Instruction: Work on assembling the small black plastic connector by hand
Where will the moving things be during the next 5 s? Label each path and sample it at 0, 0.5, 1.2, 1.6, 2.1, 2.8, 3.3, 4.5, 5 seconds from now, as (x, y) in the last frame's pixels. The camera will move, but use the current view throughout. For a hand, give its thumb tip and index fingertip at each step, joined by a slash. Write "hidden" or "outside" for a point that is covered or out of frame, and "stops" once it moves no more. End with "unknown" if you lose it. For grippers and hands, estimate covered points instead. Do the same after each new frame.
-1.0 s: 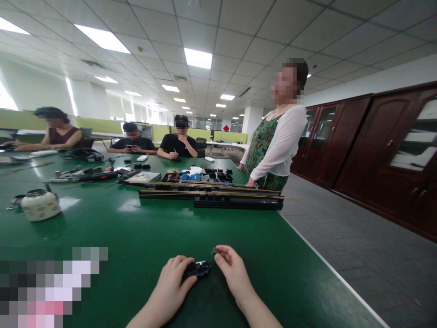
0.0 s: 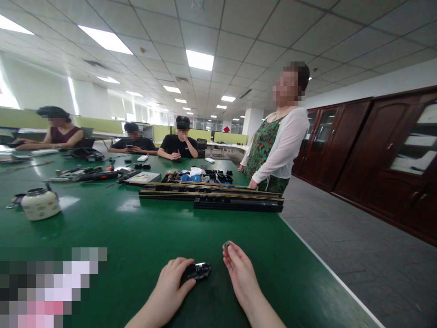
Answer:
small dark connector insert: (226, 245) (212, 253) (201, 269) stops
right hand: (229, 246)/(227, 242) (214, 255)/(214, 247) (204, 278)/(197, 270) (204, 279)/(196, 272) (208, 276)/(203, 260) (209, 273)/(204, 264) stops

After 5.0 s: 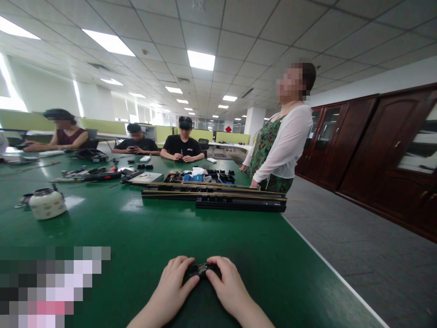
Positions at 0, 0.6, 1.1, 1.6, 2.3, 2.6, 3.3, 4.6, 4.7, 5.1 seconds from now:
small dark connector insert: (203, 268) (201, 268) (203, 269) (202, 271) (204, 270) (206, 264) (222, 249) (224, 247) (221, 249) (212, 257)
left hand: (196, 276)/(196, 262) (194, 275)/(195, 270) (194, 278)/(196, 269) (192, 285)/(195, 266) (195, 282)/(198, 267) (195, 280)/(198, 265) stops
right hand: (211, 271)/(206, 264) (211, 271)/(206, 263) (214, 267)/(206, 263) (205, 283)/(201, 271) (207, 280)/(202, 271) (211, 269)/(208, 260) (221, 250)/(223, 243) (223, 249)/(225, 244) (221, 251)/(222, 245) (213, 263)/(212, 253)

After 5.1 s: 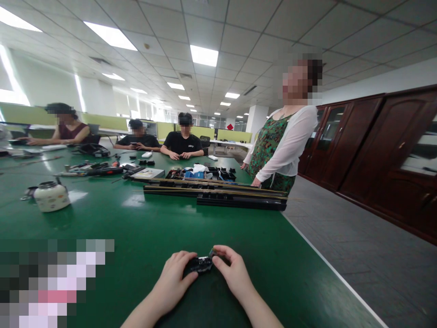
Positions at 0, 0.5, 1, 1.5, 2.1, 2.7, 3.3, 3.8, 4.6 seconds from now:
small dark connector insert: (212, 252) (205, 262) stops
left hand: (194, 273)/(199, 258) (194, 274)/(198, 258) (193, 273)/(198, 257) (193, 268)/(197, 253) (194, 264)/(197, 255) (193, 262)/(197, 256) (192, 261)/(197, 255) (191, 261)/(196, 254) (188, 268)/(197, 254)
right hand: (213, 257)/(213, 248) (208, 269)/(205, 257) (207, 276)/(200, 263) (211, 269)/(205, 256) (212, 265)/(206, 256) stops

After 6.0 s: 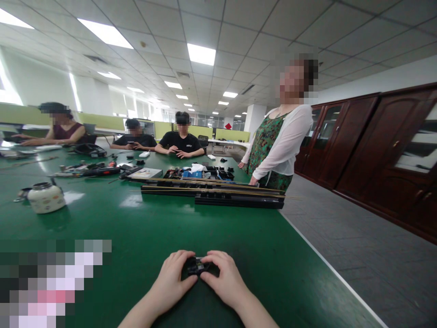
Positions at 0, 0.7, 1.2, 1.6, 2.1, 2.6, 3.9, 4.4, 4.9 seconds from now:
small dark connector insert: (200, 262) (201, 265) (206, 256) (214, 247) (223, 240) (224, 239) (201, 263) stops
right hand: (204, 276)/(201, 263) (203, 275)/(200, 266) (209, 263)/(207, 255) (213, 252)/(215, 244) (223, 242)/(224, 236) (224, 242)/(225, 236) (202, 272)/(198, 262) (203, 274)/(199, 265) (207, 273)/(202, 255)

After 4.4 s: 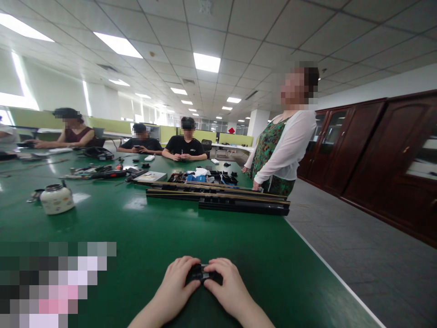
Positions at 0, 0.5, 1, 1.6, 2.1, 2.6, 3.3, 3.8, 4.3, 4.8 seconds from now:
black plastic connector housing: (199, 273) (202, 272) (203, 267) (204, 266) (204, 265) (203, 267) stops
small dark connector insert: (206, 271) (206, 267) stops
left hand: (195, 281)/(201, 265) (195, 277)/(201, 261) (202, 271)/(203, 253) (200, 266)/(202, 260) (200, 267)/(200, 259) (201, 271)/(201, 261) (205, 272)/(206, 265) (202, 273)/(206, 259) (203, 274)/(203, 265) (205, 275)/(204, 266)
right hand: (207, 282)/(203, 272) (211, 281)/(207, 262) (212, 269)/(211, 257) (214, 265)/(214, 254) (212, 265)/(212, 256) (210, 268)/(211, 257) stops

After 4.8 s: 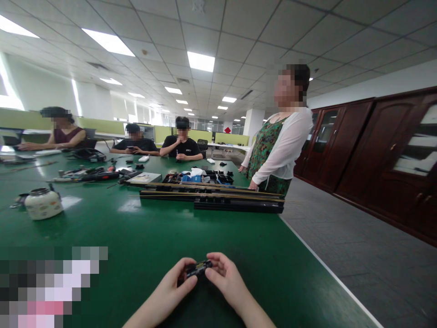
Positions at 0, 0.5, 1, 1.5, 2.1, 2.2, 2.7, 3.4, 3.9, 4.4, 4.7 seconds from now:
small dark connector insert: (201, 265) (201, 265) (202, 265) (202, 267) (200, 271) (200, 271) (204, 265) (217, 250) (221, 247) (222, 249) (219, 250)
left hand: (199, 276)/(199, 267) (198, 276)/(200, 261) (194, 275)/(200, 263) (193, 274)/(200, 263) (191, 279)/(198, 264) (191, 279)/(198, 264) (192, 278)/(198, 264) (189, 277)/(195, 263) (189, 277)/(195, 263) (190, 279)/(196, 265) (191, 281)/(196, 266)
right hand: (205, 271)/(207, 258) (205, 269)/(206, 259) (203, 270)/(206, 259) (205, 268)/(204, 259) (203, 280)/(199, 271) (203, 280)/(199, 271) (204, 266)/(204, 259) (221, 252)/(220, 247) (224, 249)/(223, 244) (225, 250)/(224, 245) (221, 253)/(221, 247)

